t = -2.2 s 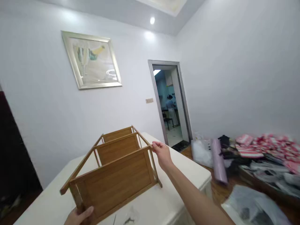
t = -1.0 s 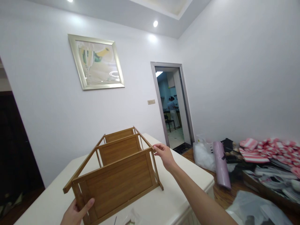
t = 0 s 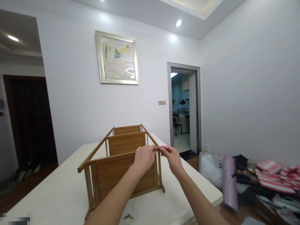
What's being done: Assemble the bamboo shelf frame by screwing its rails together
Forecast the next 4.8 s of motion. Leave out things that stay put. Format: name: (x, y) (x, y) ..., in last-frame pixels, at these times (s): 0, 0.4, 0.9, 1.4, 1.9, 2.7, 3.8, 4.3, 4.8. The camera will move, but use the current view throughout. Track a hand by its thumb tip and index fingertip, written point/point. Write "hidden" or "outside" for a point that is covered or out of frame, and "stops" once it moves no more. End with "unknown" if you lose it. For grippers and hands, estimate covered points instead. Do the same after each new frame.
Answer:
left hand: (155, 151)/(155, 151) (155, 151)/(157, 149) (153, 151)/(158, 147) (153, 152)/(158, 149) (153, 151)/(158, 149) (154, 151)/(157, 144) (154, 151)/(156, 151) stops
right hand: (160, 148)/(160, 148) (160, 147)/(160, 147) (160, 146)/(160, 147) (160, 147)/(160, 148) (160, 147)/(159, 147) (159, 147)/(159, 146) (160, 147)/(159, 149) (159, 143)/(162, 154) (161, 145)/(160, 148)

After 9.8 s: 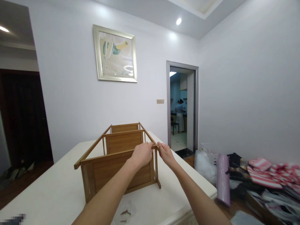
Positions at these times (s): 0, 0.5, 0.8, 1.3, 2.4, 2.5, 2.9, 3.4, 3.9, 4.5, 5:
small metal screw: hidden hidden hidden hidden (106, 193) (104, 192) (99, 188) (87, 185) (77, 180) (78, 163) (80, 162)
left hand: (152, 148)/(154, 147) (129, 183)/(133, 184) (124, 199)/(128, 204) (124, 207)/(126, 209) (113, 187)/(114, 190) (110, 185)/(112, 185) (101, 184)/(105, 182) (90, 185)/(93, 183) (75, 178)/(78, 177) (75, 158)/(78, 158) (77, 157)/(82, 161)
right hand: (158, 141)/(159, 150) (139, 178)/(143, 188) (131, 192)/(133, 199) (128, 198)/(130, 202) (128, 198)/(130, 203) (128, 198)/(130, 203) (124, 173)/(122, 168) (119, 153)/(122, 154) (119, 152)/(123, 154) (120, 151)/(123, 154) (122, 151)/(126, 153)

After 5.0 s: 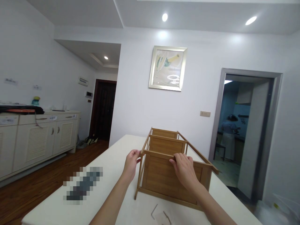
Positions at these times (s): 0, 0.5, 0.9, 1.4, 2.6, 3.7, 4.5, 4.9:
right hand: (172, 158)/(174, 161) (173, 159)/(175, 161) (173, 159)/(175, 162) (173, 159)/(176, 162) (175, 159)/(176, 161) (175, 160)/(177, 162) (184, 202)/(183, 195) (180, 206)/(177, 201)

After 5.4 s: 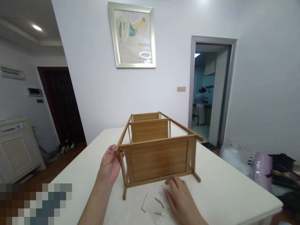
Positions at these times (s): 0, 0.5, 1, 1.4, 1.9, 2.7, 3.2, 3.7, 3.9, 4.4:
left hand: (115, 147)/(115, 147) (115, 147)/(116, 147) (113, 148)/(114, 146) (115, 147)/(117, 148) (124, 172)/(127, 161) (133, 188)/(132, 183) stops
right hand: (168, 189)/(165, 186) (169, 190)/(165, 188) (167, 192)/(164, 190) (167, 191)/(164, 189) (202, 176)/(202, 175) (199, 182)/(200, 180) (198, 182)/(199, 181) (196, 181)/(198, 182) (195, 181)/(198, 182) (194, 179)/(197, 181)

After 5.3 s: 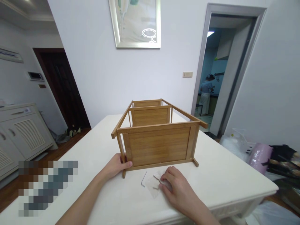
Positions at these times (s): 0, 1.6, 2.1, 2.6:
bamboo shelf frame: (154, 134) hidden hidden (144, 136)
small metal screw: (160, 181) (197, 161) (196, 161) (194, 160)
right hand: (164, 184)/(161, 182) (204, 162)/(198, 160) (202, 161)/(196, 161) (201, 162)/(194, 161)

